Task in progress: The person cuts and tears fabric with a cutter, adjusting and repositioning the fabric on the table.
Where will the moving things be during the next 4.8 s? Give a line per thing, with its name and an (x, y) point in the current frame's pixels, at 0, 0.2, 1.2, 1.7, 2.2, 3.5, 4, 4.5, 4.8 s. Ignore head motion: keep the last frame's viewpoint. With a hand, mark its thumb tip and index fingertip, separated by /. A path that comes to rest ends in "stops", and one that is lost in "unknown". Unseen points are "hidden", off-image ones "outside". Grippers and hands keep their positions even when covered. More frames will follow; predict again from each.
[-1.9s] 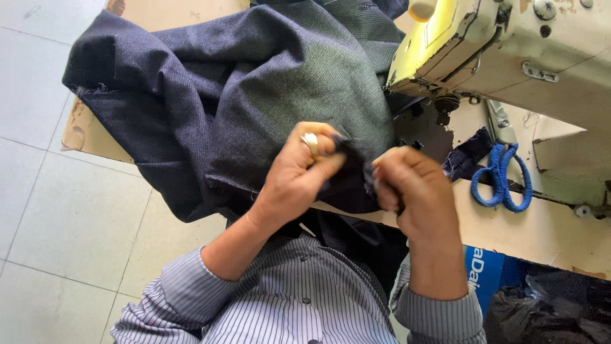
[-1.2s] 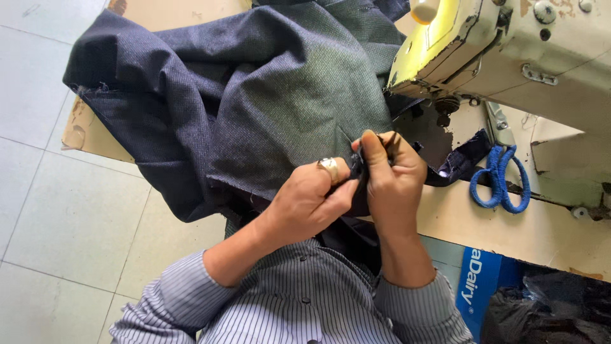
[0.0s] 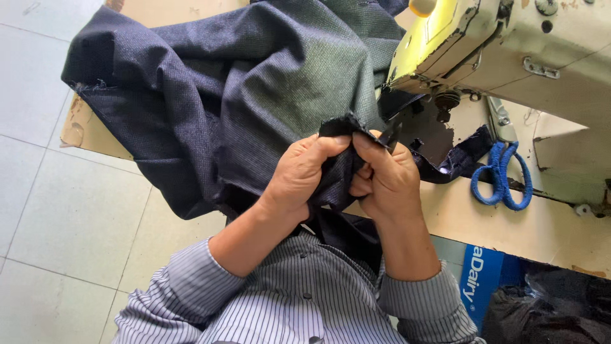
large navy fabric garment: (243, 113) (243, 111) (240, 111) (196, 111) (167, 112) (243, 107) (243, 106) (232, 110) (226, 111)
small black thread snips: (392, 138) (395, 145) (388, 198) (378, 167) hidden (343, 204) (382, 162) (380, 168) (391, 170)
left hand: (345, 141)/(351, 149) (332, 147)/(336, 153) (348, 143)/(340, 163) outside outside (318, 20)/outside (206, 11)/(184, 17) (346, 173)/(330, 183) (330, 169)/(325, 168)
right hand: (361, 141)/(357, 157) (357, 148)/(366, 172) (360, 191)/(375, 166) (346, 149)/(365, 121) (333, 52)/(317, 37) (311, 206)/(322, 212) (356, 158)/(352, 162) (348, 165)/(350, 164) (364, 160)/(364, 163)

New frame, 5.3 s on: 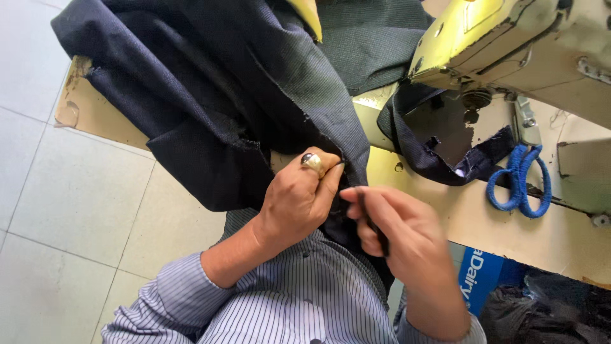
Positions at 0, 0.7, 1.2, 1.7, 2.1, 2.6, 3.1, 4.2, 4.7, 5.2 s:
large navy fabric garment: (234, 100) (231, 98) (229, 99) (224, 101) (226, 103) (226, 100) (229, 102) (231, 100) (247, 116) (252, 87)
small black thread snips: (375, 227) (356, 204) (354, 203) (351, 201) (372, 175) (388, 154) (378, 178) (397, 168) (373, 211) (420, 182)
left hand: (338, 164)/(341, 166) (331, 176)/(335, 178) (328, 172)/(333, 171) (321, 175)/(332, 177) (322, 171)/(327, 176) (330, 185)/(320, 195) (325, 162)/(320, 172) (350, 171)/(315, 178) (319, 23)/outside outside
right hand: (376, 193)/(352, 195) (349, 175)/(345, 195) (350, 175)/(338, 194) (345, 173)/(336, 188) (336, 181)/(348, 167) (355, 145)/(359, 158) (352, 168)/(357, 168) (368, 152)/(367, 162) (347, 201)/(353, 197) (402, 171)/(408, 180)

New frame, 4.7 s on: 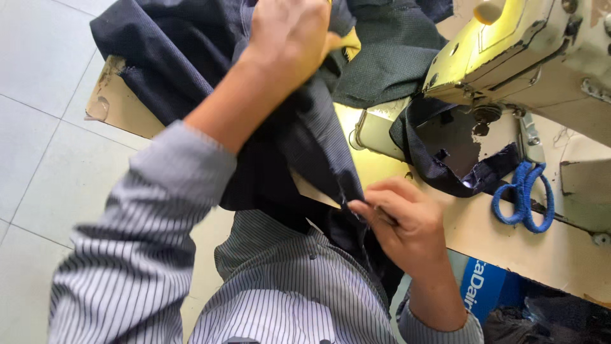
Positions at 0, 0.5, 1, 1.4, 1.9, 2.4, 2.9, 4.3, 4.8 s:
large navy fabric garment: (267, 119) (271, 94) (270, 101) (272, 103) (272, 101) (274, 98) (274, 97) (276, 82) (271, 113)
small black thread snips: (384, 215) (428, 191) (417, 197) (415, 192) (398, 180) (417, 161) (402, 189) (414, 185) (398, 234)
left hand: (339, 39)/(320, 12) outside (387, 187)/(362, 189) (363, 185)/(354, 195) (369, 178)/(357, 196) (368, 175)/(343, 189) (368, 179)/(349, 177) (344, 130)/(318, 135) unknown
right hand: (359, 204)/(365, 200) (411, 179)/(417, 188) (390, 179)/(388, 184) (393, 172)/(394, 177) (368, 165)/(371, 174) (390, 142)/(392, 156) (369, 174)/(370, 179) (386, 165)/(384, 167) (365, 229)/(370, 223)

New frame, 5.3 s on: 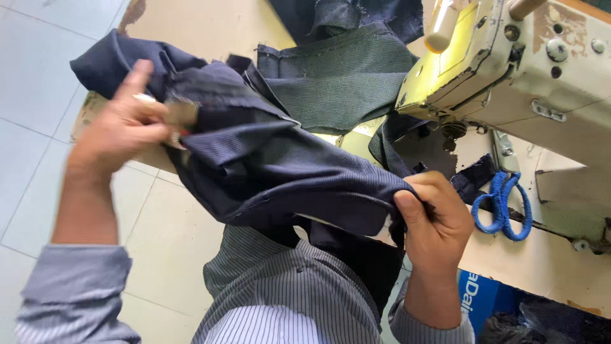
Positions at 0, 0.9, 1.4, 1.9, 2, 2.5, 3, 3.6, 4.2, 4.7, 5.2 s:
large navy fabric garment: (263, 153) (300, 96) (291, 121) (288, 128) (287, 128) (288, 127) (288, 125) (291, 120) (289, 117) (290, 121) (286, 117)
small black thread snips: (398, 224) (429, 183) (407, 194) (404, 190) (398, 191) (370, 194) (376, 173) (383, 178) (392, 183) (359, 193) (365, 182)
right hand: (406, 191)/(404, 198) (403, 163)/(406, 182) (379, 180)/(382, 201) (379, 176)/(379, 189) (370, 178)/(369, 186) (340, 179)/(343, 181) (360, 159)/(359, 177) (325, 188)/(335, 178) (356, 163)/(362, 183) (318, 195)/(336, 156) (327, 175)/(330, 180)

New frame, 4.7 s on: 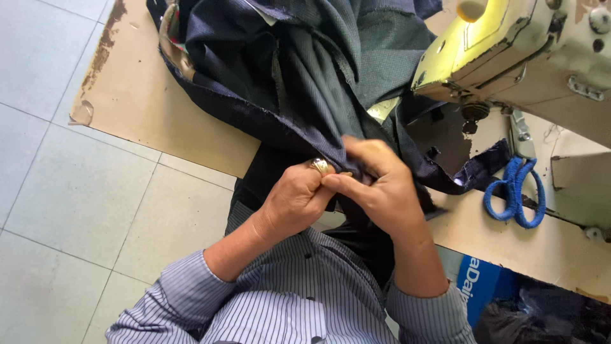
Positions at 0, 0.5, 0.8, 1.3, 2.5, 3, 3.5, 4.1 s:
small black thread snips: (368, 177) (375, 166) (374, 155) (379, 176) (383, 173) (360, 169) (355, 163) hidden
left hand: (341, 176)/(325, 194) (341, 167)/(324, 187) (351, 184)/(335, 202) (329, 159)/(322, 165) (322, 163)/(313, 170) (330, 169)/(321, 188) (330, 168)/(319, 183) (318, 174)/(298, 190)
right hand: (327, 179)/(345, 138) (335, 158)/(339, 164) (348, 137)/(350, 144) (344, 161)/(342, 165) (346, 166)/(344, 174) (323, 176)/(330, 153) (322, 147)/(324, 151) (370, 203)/(345, 187)

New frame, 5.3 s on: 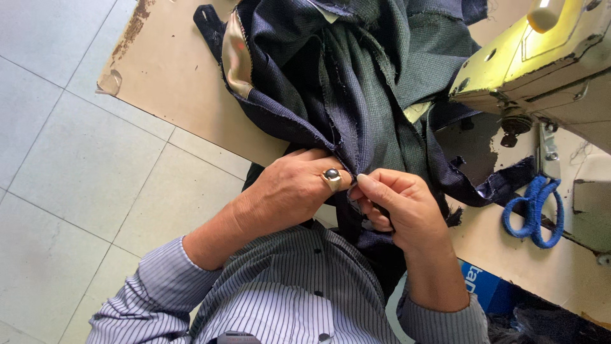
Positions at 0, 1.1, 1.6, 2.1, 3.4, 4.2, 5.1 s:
large navy fabric garment: (329, 105) (339, 115) (384, 110) (343, 103) (344, 98) stops
small black thread snips: (375, 204) (455, 170) (449, 171) (444, 172) (424, 169) hidden (398, 205)
left hand: (343, 179)/(344, 186) (289, 110)/(295, 151) unknown
right hand: (363, 178)/(358, 196) (420, 159)/(419, 166) (494, 165)/(490, 186) (423, 155)/(421, 184) (393, 158)/(395, 172) (439, 200)/(400, 199) (400, 173)/(378, 196)

